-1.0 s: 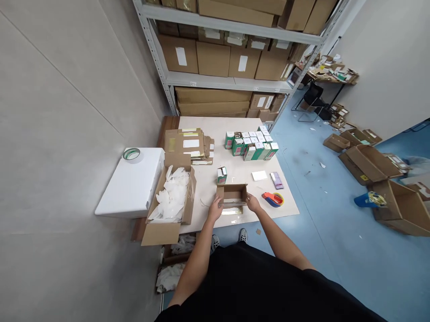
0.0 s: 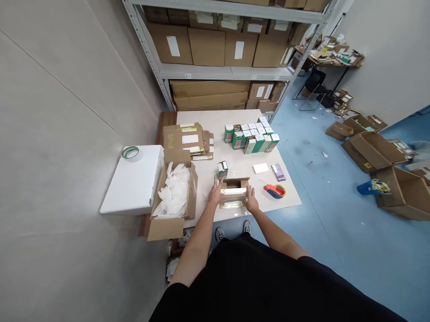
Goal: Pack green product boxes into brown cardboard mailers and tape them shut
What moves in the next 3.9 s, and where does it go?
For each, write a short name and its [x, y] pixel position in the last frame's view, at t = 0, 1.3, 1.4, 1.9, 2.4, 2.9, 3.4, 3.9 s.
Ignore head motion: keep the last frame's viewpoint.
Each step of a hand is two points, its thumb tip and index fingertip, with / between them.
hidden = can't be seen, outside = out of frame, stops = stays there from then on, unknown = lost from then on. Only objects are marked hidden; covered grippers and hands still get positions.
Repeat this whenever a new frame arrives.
small brown cardboard mailer: [234, 193] [244, 190] [246, 190] [245, 189] [244, 189] [247, 189] [247, 189] [251, 193]
orange and blue tape dispenser: [275, 191] [275, 191] [275, 191] [274, 188] [272, 191] [280, 181] [256, 182] [254, 185]
left hand: [226, 193]/[223, 180] [241, 194]/[232, 189] [243, 193]/[233, 188] [243, 191]/[232, 188] [243, 193]/[232, 189] [244, 192]/[235, 189] [245, 192]/[237, 185] [247, 187]/[247, 174]
right hand: [244, 200]/[248, 186] [257, 199]/[252, 186] [260, 198]/[255, 184] [282, 187]/[279, 183] [274, 195]/[274, 191] [283, 186]/[281, 182] [260, 188]/[257, 184] [257, 192]/[255, 188]

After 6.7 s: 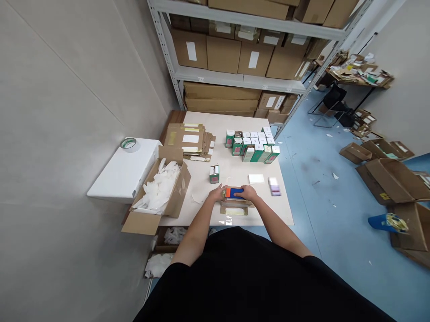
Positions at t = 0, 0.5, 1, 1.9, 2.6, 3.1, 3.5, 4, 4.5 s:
small brown cardboard mailer: [234, 202] [237, 198] [238, 197] [239, 198] [237, 198] [237, 203] [239, 193] stops
orange and blue tape dispenser: [234, 192] [253, 193] [270, 195] [271, 209] stops
left hand: [227, 202]/[227, 186] [228, 197]/[224, 189] [229, 195]/[224, 187] [226, 200]/[225, 186] [226, 192]/[226, 185] [226, 193]/[222, 186] [226, 194]/[219, 188] [226, 202]/[221, 192] [225, 204]/[223, 192]
right hand: [234, 195]/[240, 192] [253, 195]/[259, 193] [269, 196]/[275, 193] [254, 197]/[255, 194] [247, 195]/[251, 195] unknown

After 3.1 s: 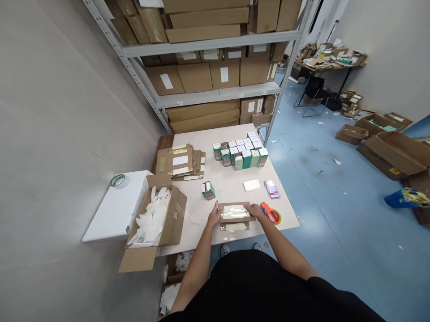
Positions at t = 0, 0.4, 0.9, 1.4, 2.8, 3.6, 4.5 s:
small brown cardboard mailer: [235, 215] [235, 205] [236, 208] [238, 207] [245, 208] [220, 223] [193, 243]
left hand: [222, 207]/[218, 201] [222, 208]/[215, 203] [224, 216]/[218, 207] [223, 220]/[219, 208] [241, 224]/[239, 224] [218, 238]/[217, 237] [196, 258]/[194, 256]

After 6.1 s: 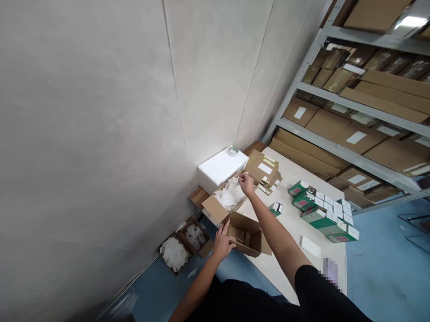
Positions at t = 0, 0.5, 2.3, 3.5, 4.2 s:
small brown cardboard mailer: [245, 235] [261, 230] [296, 238] [296, 238] [300, 242]
green product box: [276, 209] [276, 209] [264, 206] [281, 240] [271, 240]
small white packing paper piece: [237, 181] [268, 205] [281, 241] [281, 241] hidden
left hand: [235, 245]/[235, 244] [248, 242]/[249, 241] [271, 201]/[263, 193] [284, 226]/[283, 213] [276, 245]/[276, 246]
right hand: [241, 180]/[238, 177] [276, 210]/[274, 210] [273, 203]/[271, 200] [312, 249]/[315, 252] [310, 257]/[311, 248]

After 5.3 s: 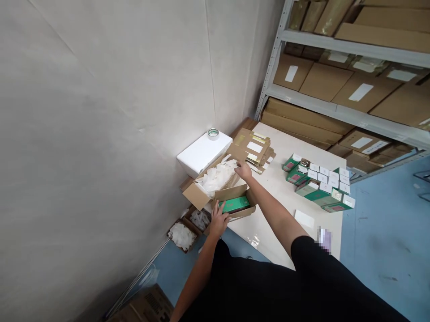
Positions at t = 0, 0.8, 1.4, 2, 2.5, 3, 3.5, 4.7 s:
small brown cardboard mailer: [236, 203] [232, 202] [248, 212] [280, 225] [277, 221] [277, 221] stops
large white packing paper sheet: [227, 168] [226, 166] [250, 175] [289, 225] [268, 217] [272, 220] stops
left hand: [230, 217]/[229, 219] [228, 218]/[228, 220] [241, 224]/[240, 224] [269, 230]/[268, 231] [259, 223]/[262, 221] [261, 212]/[260, 202] [254, 229]/[263, 218] [263, 217]/[269, 203]
right hand: [236, 169]/[236, 164] [237, 165]/[235, 165] [266, 175]/[262, 174] [307, 224]/[302, 217] [274, 223]/[272, 222] [279, 229]/[277, 226] [295, 237]/[299, 231] [285, 236]/[298, 234]

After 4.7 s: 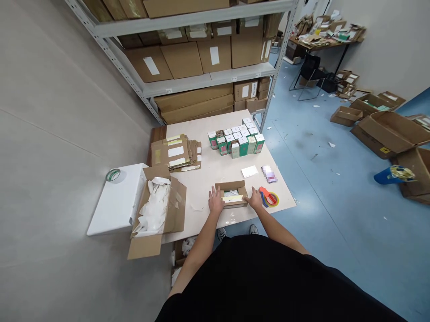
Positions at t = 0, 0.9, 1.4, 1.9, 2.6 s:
orange and blue tape dispenser: [269, 198] [269, 198] [269, 194] [270, 197] [242, 186]
left hand: [222, 200]/[218, 187] [229, 202]/[228, 194] [232, 202]/[229, 193] [231, 204]/[230, 193] [229, 208]/[229, 191]
right hand: [245, 197]/[252, 187] [247, 191]/[249, 181] [265, 197]/[265, 194] [264, 203]/[263, 199] [244, 194]/[244, 191]

